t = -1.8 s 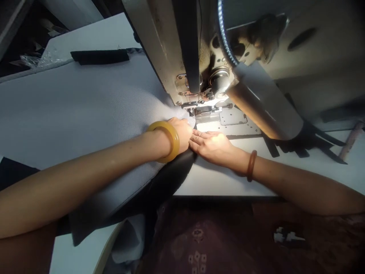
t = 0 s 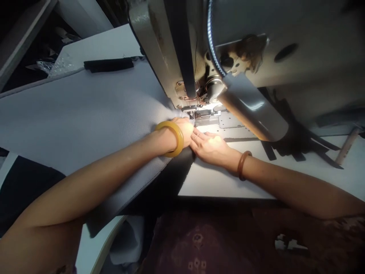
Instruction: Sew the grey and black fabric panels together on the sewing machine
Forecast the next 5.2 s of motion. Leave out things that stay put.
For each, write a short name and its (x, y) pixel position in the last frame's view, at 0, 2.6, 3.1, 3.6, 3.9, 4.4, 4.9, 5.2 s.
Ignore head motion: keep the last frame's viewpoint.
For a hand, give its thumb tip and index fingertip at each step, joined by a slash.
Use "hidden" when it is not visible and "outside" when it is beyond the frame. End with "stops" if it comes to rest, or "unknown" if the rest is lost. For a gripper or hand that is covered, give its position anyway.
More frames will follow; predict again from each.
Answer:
grey and black fabric panel assembly: (97, 122) (103, 157) (73, 165) (73, 160) (69, 153) (74, 150) (98, 145) (86, 145)
right hand: (196, 142)/(189, 138) (244, 208)/(235, 202) (192, 220)/(185, 203) (181, 215)/(171, 193) (183, 173)/(178, 172) (183, 156)/(177, 162) (195, 157)/(190, 158) (195, 156)/(193, 155)

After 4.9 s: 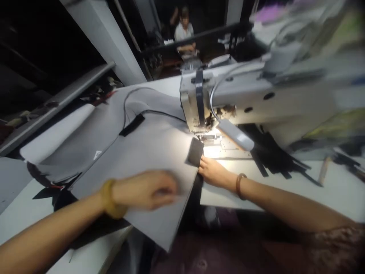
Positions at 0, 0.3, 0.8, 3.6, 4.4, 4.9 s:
grey and black fabric panel assembly: (131, 156) (125, 155) (129, 156) (134, 147) (130, 149) (130, 149)
right hand: (201, 175)/(197, 176) (201, 174)/(200, 174) (204, 169)/(200, 169) unknown

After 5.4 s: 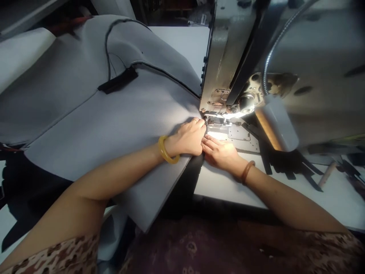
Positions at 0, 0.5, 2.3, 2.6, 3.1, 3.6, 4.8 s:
grey and black fabric panel assembly: (106, 118) (100, 120) (110, 125) (117, 124) (113, 119) (117, 117) (121, 115)
right hand: (205, 152)/(199, 144) (206, 151)/(200, 143) (200, 166)/(192, 158) (199, 167)/(192, 159) (201, 158)/(197, 155) (203, 157)/(197, 152) (202, 168)/(194, 160)

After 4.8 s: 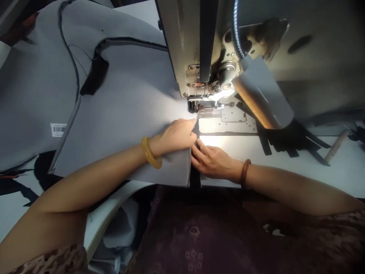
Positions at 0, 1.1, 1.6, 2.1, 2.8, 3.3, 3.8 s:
grey and black fabric panel assembly: (97, 114) (93, 111) (95, 109) (91, 105) (103, 99) (113, 94) (80, 101)
left hand: (189, 133)/(192, 132) (182, 173)/(194, 145) (184, 152)/(200, 148) (187, 143)/(201, 145) (186, 146)/(196, 146) (193, 146)/(194, 142) unknown
right hand: (196, 157)/(189, 150) (196, 160)/(193, 157) (194, 160)/(189, 154) (196, 154)/(191, 149) (195, 152)/(193, 149) (205, 149)/(196, 150) (205, 160)/(199, 159)

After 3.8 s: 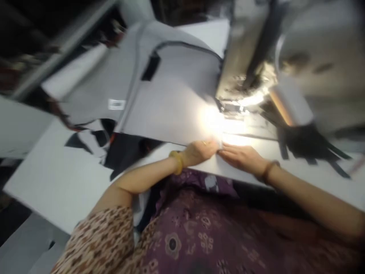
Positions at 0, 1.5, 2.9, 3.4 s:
grey and black fabric panel assembly: (145, 95) (151, 94) (157, 77) (156, 72)
right hand: (227, 156)/(220, 156) (225, 159)/(220, 157) (228, 130)/(222, 125) (228, 129)/(227, 122)

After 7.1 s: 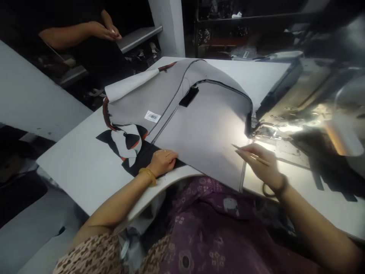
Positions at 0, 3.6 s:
grey and black fabric panel assembly: (180, 120) (173, 135)
small thread snips: (245, 152) (258, 138)
left hand: (173, 158)/(175, 159) (160, 73)/(156, 75)
right hand: (245, 151)/(245, 155) (253, 144)/(262, 142)

